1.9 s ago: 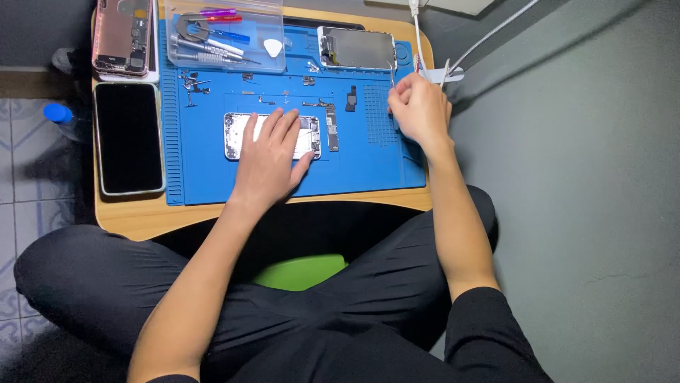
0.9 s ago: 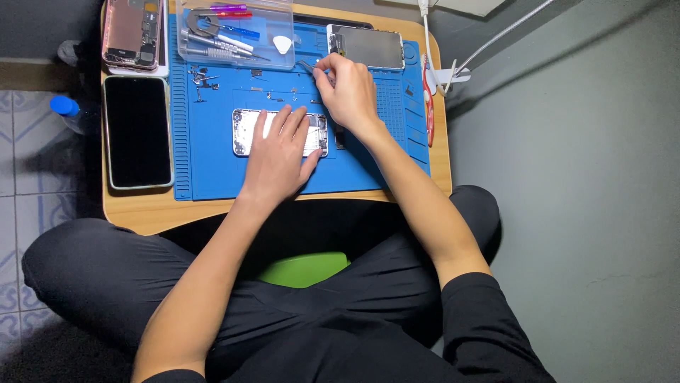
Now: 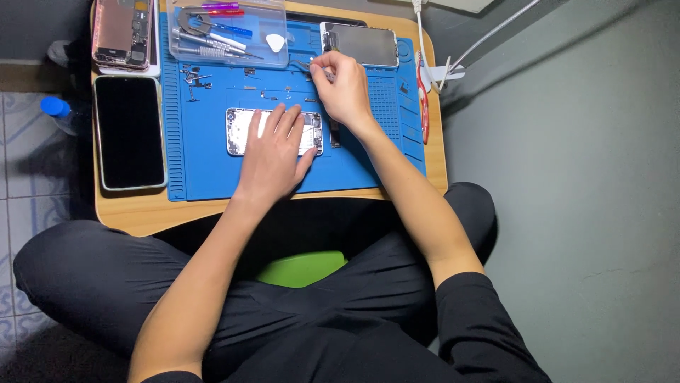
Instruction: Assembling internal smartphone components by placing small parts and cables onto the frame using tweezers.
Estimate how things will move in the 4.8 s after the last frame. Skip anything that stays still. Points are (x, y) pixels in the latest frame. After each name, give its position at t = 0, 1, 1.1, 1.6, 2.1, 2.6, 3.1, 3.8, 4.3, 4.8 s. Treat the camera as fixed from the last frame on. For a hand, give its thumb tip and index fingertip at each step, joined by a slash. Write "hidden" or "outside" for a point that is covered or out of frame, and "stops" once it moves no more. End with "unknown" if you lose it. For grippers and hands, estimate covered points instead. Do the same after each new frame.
curved metal tweezers: (313, 70) (329, 141) (328, 141) (324, 148) (334, 145) (341, 143) (339, 143) (334, 143) (335, 143) (340, 140)
small thin black flex piece: hidden (296, 120) (296, 120) (295, 128) (304, 133) hidden hidden (306, 130) (303, 130) hidden
left hand: (316, 148)/(302, 115) (299, 128)/(303, 121) (298, 129)/(303, 123) (300, 134)/(311, 130) (303, 137)/(311, 138) (313, 154)/(299, 120) (307, 133)/(312, 118) (304, 132)/(306, 126) (303, 132)/(304, 128) (306, 154)/(289, 103)
right hand: (314, 65)/(311, 67) (330, 139)/(324, 134) (329, 141)/(325, 137) (328, 152)/(324, 145) (334, 145)/(328, 141) (344, 140)/(337, 137) (342, 142)/(336, 139) (337, 144)/(330, 141) (338, 144)/(333, 137) (344, 138)/(338, 136)

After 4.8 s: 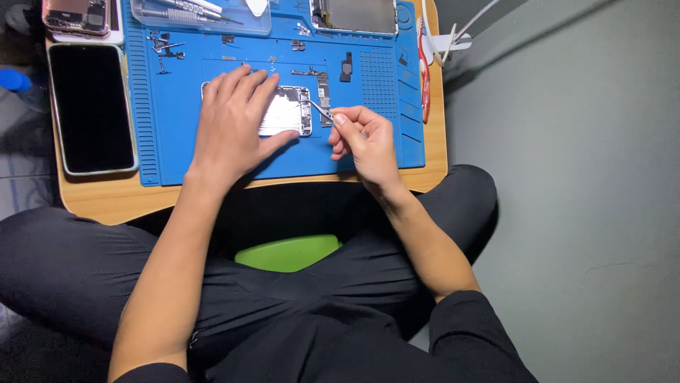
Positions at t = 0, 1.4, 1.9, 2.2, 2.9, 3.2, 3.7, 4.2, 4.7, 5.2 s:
silver phone frame: (256, 110) (251, 125) stops
left hand: (296, 134)/(276, 77) (294, 110)/(292, 98) (285, 108)/(293, 97) (292, 113)/(298, 104) (291, 110)/(296, 102) (287, 109)/(293, 106) (281, 118)/(285, 117) stops
right hand: (337, 117)/(330, 115) (328, 123)/(322, 117) (326, 121)/(321, 106) (324, 123)/(319, 110) (331, 120)/(323, 112) (329, 120)/(321, 114) (327, 123)/(319, 123) stops

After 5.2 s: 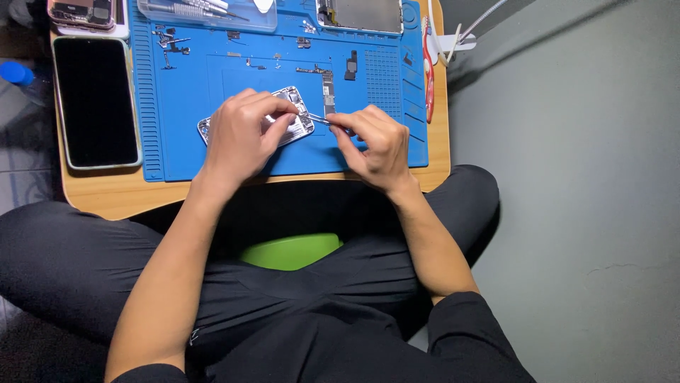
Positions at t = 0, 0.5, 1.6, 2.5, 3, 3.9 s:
curved metal tweezers: (329, 122) (333, 117) (327, 116) (329, 123) (327, 123) (338, 108)
small thin black flex piece: hidden hidden (292, 100) (290, 105) (290, 106) (305, 92)
left hand: (290, 116)/(294, 115) (281, 105)/(287, 95) (289, 103)/(290, 94) (292, 113)/(302, 105) (294, 110)/(301, 101) (287, 143)/(281, 78)
right hand: (335, 122)/(328, 122) (340, 117)/(331, 116) (332, 119)/(325, 112) (332, 126)/(327, 119) (332, 126)/(327, 120) (343, 111)/(337, 104)

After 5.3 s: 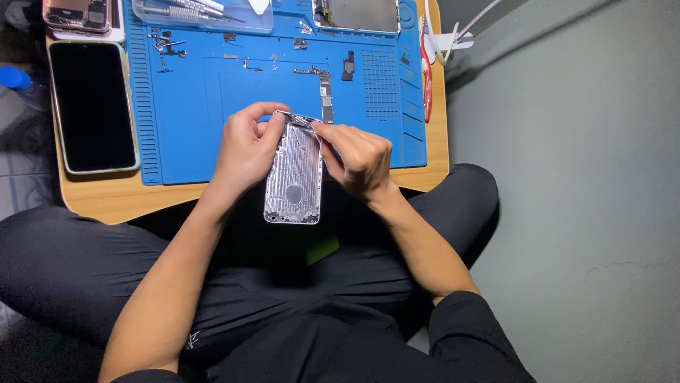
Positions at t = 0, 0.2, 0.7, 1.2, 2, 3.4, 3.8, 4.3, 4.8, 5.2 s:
silver phone frame: (294, 168) (294, 169) (294, 170) (293, 171) (293, 170) (288, 171) (284, 167) (275, 159) (243, 138) (236, 119)
curved metal tweezers: (312, 126) (310, 128) (313, 130) (313, 129) (312, 132) (404, 94) (405, 85) (395, 72) hidden hidden
left hand: (277, 121)/(289, 111) (273, 119)/(286, 114) (276, 120)/(287, 115) (274, 119)/(285, 114) (275, 120)/(285, 114) (275, 127)/(285, 106) (277, 127)/(277, 102) (277, 112)/(276, 102) (272, 97)/(276, 90) (280, 87)/(286, 80)
right hand: (320, 134)/(313, 131) (319, 137)/(310, 132) (318, 135)/(311, 131) (319, 137)/(311, 131) (318, 139)/(311, 132) (407, 90)/(408, 86) (404, 81)/(404, 77) (395, 68)/(395, 63) (353, 73)/(357, 44) (345, 74)/(355, 46)

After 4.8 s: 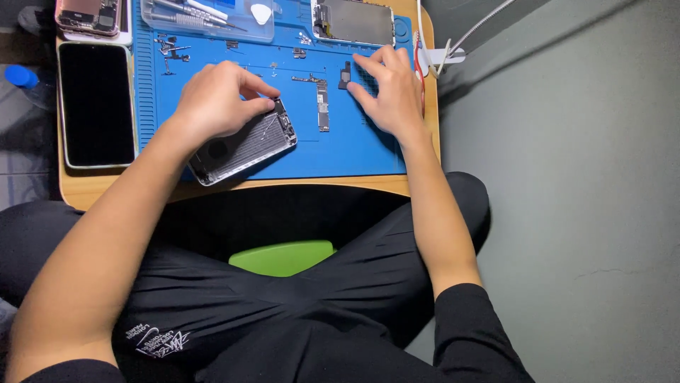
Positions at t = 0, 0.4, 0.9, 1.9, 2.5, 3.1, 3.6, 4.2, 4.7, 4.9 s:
silver phone frame: (242, 140) (237, 122) (243, 114) stops
black loudspeaker module: (344, 77) (346, 73) (348, 76) (295, 104) (283, 107) (288, 106) (286, 106) (289, 109) hidden hidden
left hand: (271, 102)/(276, 96) (279, 93)/(285, 87) (289, 100)/(292, 96) (291, 112)/(298, 90) (278, 105)/(275, 97) (280, 102)/(278, 97) (279, 105)/(276, 101) (305, 141)/(289, 110) (303, 146)/(291, 108) (303, 147)/(293, 109)
right hand: (350, 82)/(354, 55) (343, 83)/(352, 57) (353, 73)/(354, 66) (297, 103)/(307, 87) (334, 75)/(331, 70) (298, 113)/(299, 107) (294, 116)/(297, 108) (300, 116)/(300, 115) (332, 95)/(327, 84) (373, 71)/(376, 65)

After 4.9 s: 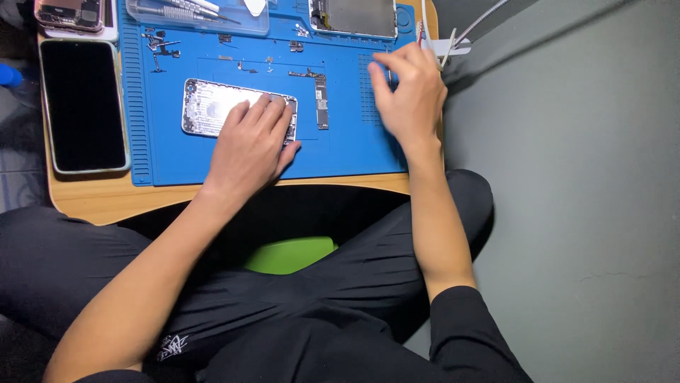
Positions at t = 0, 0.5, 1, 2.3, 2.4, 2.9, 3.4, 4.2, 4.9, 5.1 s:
curved metal tweezers: (389, 77) (389, 59) (391, 60) (380, 88) (380, 88) (384, 92) (380, 90) (379, 91) (320, 116) (317, 120)
right hand: (373, 64)/(376, 57) (390, 55)/(397, 61) (392, 60)/(397, 69) (364, 79)/(364, 86) (366, 79)/(365, 87) (371, 82)/(370, 89) (368, 81)/(367, 88) (367, 80)/(364, 87) (305, 102)/(302, 107) (302, 104)/(301, 111)

